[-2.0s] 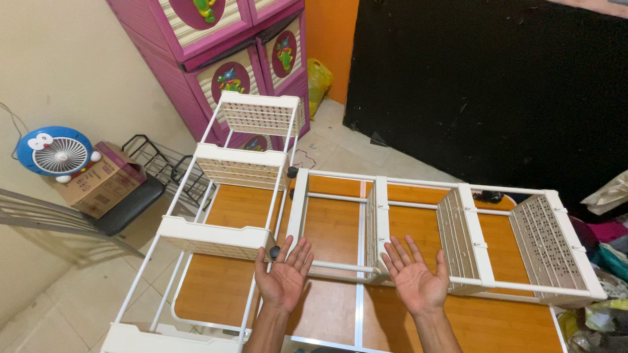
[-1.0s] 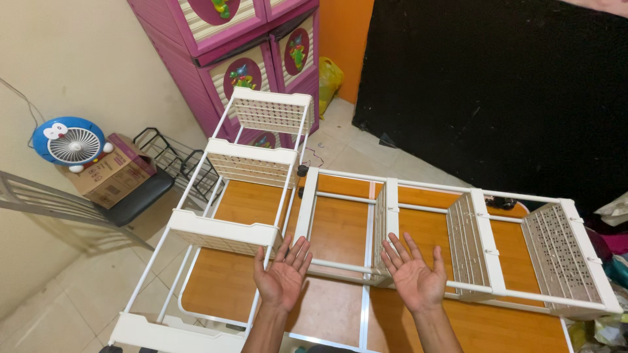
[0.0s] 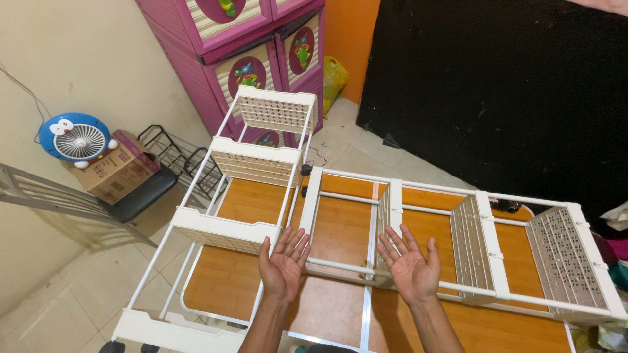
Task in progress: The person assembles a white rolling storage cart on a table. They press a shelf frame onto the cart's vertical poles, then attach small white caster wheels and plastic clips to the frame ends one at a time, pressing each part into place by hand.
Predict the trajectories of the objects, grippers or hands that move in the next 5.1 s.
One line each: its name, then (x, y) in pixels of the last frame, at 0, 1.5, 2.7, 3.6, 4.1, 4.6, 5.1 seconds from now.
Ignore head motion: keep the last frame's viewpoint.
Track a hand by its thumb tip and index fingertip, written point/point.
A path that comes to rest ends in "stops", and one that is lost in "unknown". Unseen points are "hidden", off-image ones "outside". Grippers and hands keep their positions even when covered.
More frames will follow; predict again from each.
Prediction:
left hand: (265, 239)/(292, 227) (338, 263)/(325, 234) (371, 269)/(354, 233) (415, 277)/(397, 240) (414, 274)/(396, 241) (405, 265)/(386, 236) (398, 256)/(387, 236)
right hand: (432, 238)/(401, 226) (389, 253)/(404, 229) (432, 264)/(452, 246) (490, 276)/(514, 260) (506, 276)/(527, 260) (487, 269)/(503, 257) (485, 267)/(493, 261)

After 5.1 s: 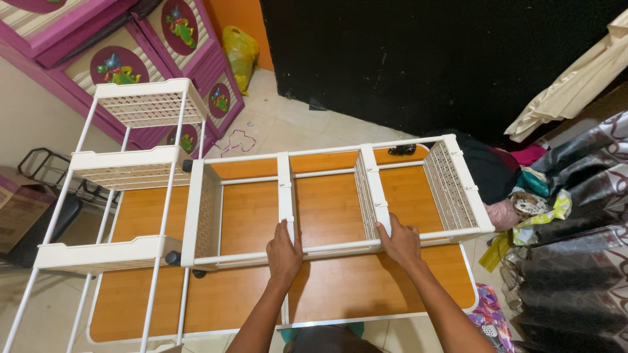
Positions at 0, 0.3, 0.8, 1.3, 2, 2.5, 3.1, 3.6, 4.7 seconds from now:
left hand: (297, 236)/(283, 219) (296, 235)/(282, 220) (296, 239)/(279, 221) (293, 242)/(277, 223) (296, 244)/(280, 224) (292, 236)/(279, 214) (289, 229)/(279, 204) (283, 223)/(276, 197) (334, 254)/(303, 245)
right hand: (378, 224)/(389, 215) (377, 224)/(389, 215) (377, 227)/(387, 221) (377, 235)/(386, 228) (381, 239)/(389, 235) (378, 239)/(388, 232) (374, 241)/(386, 232) (367, 244)/(379, 233) (370, 177)/(375, 162)

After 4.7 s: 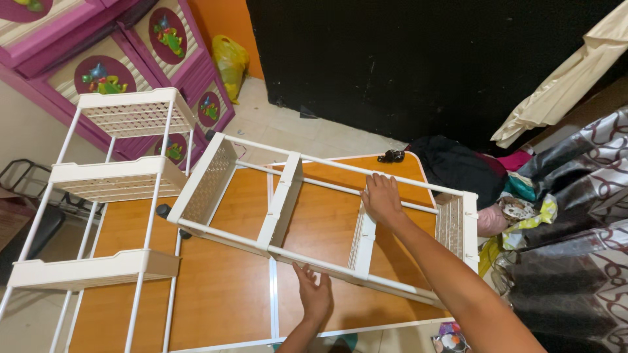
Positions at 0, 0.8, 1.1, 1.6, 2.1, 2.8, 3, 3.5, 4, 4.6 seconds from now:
white four-tier cart with hooks: (320, 218) (324, 220) (323, 217) (319, 210) (312, 205) (311, 208) (309, 207) (304, 206) (304, 204) (303, 200)
left hand: (325, 273)/(294, 263) (332, 267)/(309, 259) (330, 265)/(307, 257) (316, 254)/(300, 243) (297, 246)/(278, 235) (291, 245)/(274, 233) (285, 243)/(268, 231) (273, 238)/(259, 226) (296, 260)/(269, 249) (284, 268)/(268, 248)
right hand: (363, 194)/(368, 179) (362, 189)/(364, 170) (367, 186)/(366, 168) (372, 182)/(377, 177) (368, 187)/(379, 186) (371, 197)/(381, 194) (368, 201)/(377, 197) (361, 204)/(372, 200) (375, 212)/(381, 207) (371, 213)/(372, 209)

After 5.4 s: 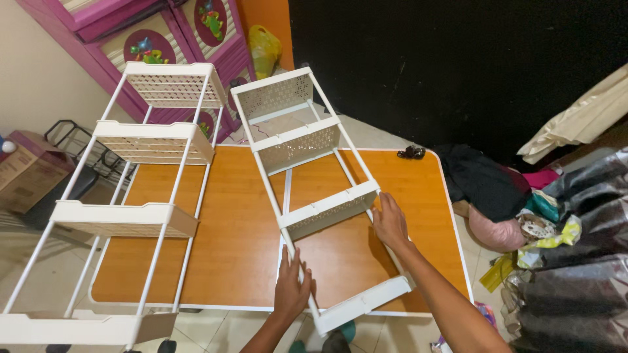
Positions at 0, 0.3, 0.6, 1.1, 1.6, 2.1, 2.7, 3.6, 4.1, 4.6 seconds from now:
left hand: (307, 271)/(297, 250) (315, 287)/(314, 275) (314, 299)/(313, 290) (318, 304)/(313, 301) (314, 308)/(308, 304) (313, 315)/(311, 309) (314, 316)/(314, 310) stops
right hand: (375, 207)/(382, 193) (369, 230)/(374, 213) (363, 258)/(367, 247) (366, 289)/(370, 278) (362, 302)/(364, 292) (358, 317)/(362, 301) (356, 331)/(360, 312) (317, 348)/(320, 345) (312, 339)/(312, 346) (312, 338)/(313, 345)

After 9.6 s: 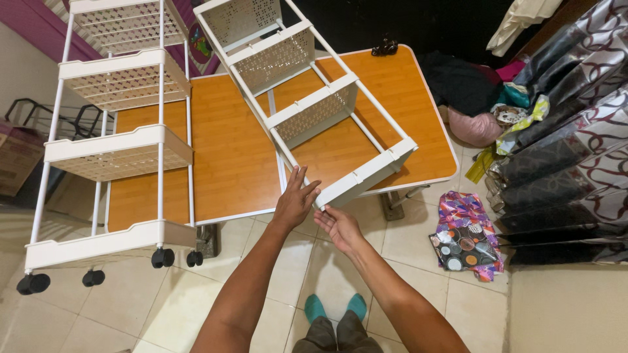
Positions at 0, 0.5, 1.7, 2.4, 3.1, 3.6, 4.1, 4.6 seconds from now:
small white plastic end cap: (323, 208) (323, 208) (322, 207) (342, 211) (357, 208) (367, 207) (389, 201) (436, 174)
left hand: (319, 191)/(320, 182) (319, 191)/(319, 182) (319, 190)/(319, 182) (317, 190)/(317, 182) (323, 197)/(319, 187) (330, 205)/(329, 194) (342, 205)/(339, 191) (404, 176)/(402, 164)
right hand: (330, 207)/(324, 209) (325, 207)/(323, 208) (327, 208)/(324, 209) (344, 213)/(345, 206) (355, 211)/(359, 204) (366, 210)/(370, 203) (387, 205)/(391, 198) (433, 179)/(438, 171)

